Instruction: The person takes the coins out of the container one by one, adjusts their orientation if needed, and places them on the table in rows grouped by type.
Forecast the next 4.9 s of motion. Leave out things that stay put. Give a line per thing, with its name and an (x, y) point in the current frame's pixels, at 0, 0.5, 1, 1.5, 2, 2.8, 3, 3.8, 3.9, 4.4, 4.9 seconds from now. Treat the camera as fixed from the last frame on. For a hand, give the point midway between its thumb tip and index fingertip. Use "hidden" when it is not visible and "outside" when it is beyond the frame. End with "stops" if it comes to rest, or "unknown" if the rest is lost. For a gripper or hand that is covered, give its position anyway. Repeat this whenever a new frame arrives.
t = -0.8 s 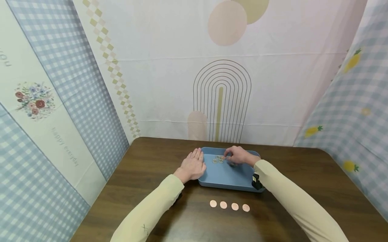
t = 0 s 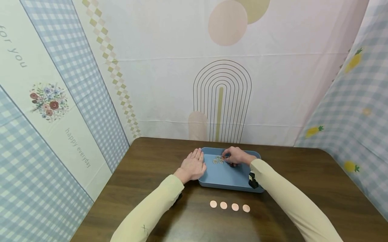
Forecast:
copper coin: (224, 157) (228, 154) (229, 151) (232, 151) (237, 153) (248, 166) (252, 171) (262, 182) (263, 184) (264, 187) (263, 189)
right hand: (224, 159) (228, 156) (229, 152) (231, 151) (236, 153) (249, 166) (252, 170) (263, 182) (264, 183) (263, 186) (264, 188)

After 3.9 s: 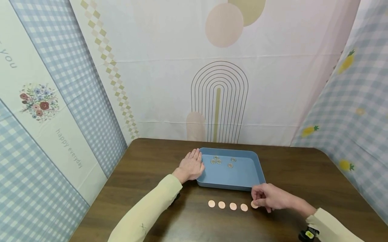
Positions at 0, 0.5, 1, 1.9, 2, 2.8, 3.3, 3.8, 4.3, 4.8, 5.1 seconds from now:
copper coin: (254, 204) (255, 208) (254, 210) (252, 217) stops
right hand: (256, 203) (256, 206) (257, 208) (254, 202) (253, 200) (246, 176) (240, 167) (236, 163) (234, 163) stops

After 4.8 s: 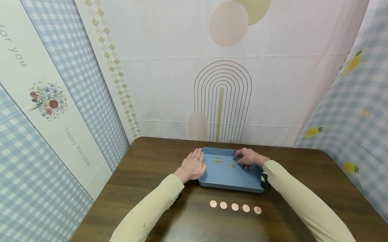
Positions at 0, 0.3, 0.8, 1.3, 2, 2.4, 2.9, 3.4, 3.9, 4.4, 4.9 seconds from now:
silver coin: (236, 159) (236, 161) (237, 161) (238, 158) (242, 160) (245, 164) (248, 172) (252, 186) (256, 196) (262, 207) (267, 210)
right hand: (237, 160) (237, 161) (238, 161) (239, 158) (243, 158) (246, 162) (249, 171) (254, 184) (258, 194) (263, 205) (267, 209)

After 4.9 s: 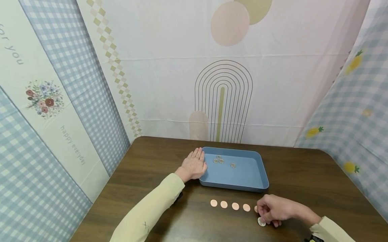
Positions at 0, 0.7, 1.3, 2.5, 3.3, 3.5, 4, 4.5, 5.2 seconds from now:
silver coin: (262, 221) (270, 223) stops
silver coin: (233, 165) (233, 165) (233, 165) (233, 165) (240, 162) (240, 161) (241, 160) (241, 165) (239, 170)
right hand: (263, 220) (264, 210) (256, 187) (239, 161) (240, 162) (241, 162) (241, 161) (241, 165) (240, 169)

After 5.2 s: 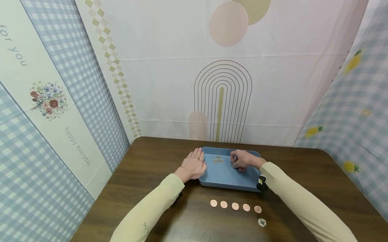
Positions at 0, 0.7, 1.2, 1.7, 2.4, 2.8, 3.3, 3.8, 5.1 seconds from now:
silver coin: (233, 165) (237, 165) (240, 168) (244, 178) (248, 200) (250, 209) (252, 215) (252, 212) (254, 208)
right hand: (234, 164) (239, 164) (242, 168) (245, 177) (250, 197) (252, 207) (253, 212) (252, 210) (243, 176)

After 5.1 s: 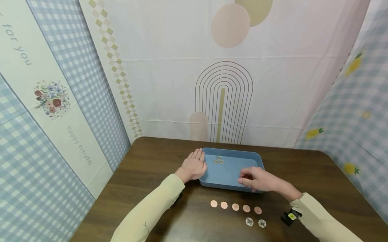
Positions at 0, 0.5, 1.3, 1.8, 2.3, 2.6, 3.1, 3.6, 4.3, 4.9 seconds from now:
right hand: (242, 183) (235, 174) (231, 160) (229, 156) (228, 156) (226, 156) (224, 156) (224, 158) (223, 159) (223, 162)

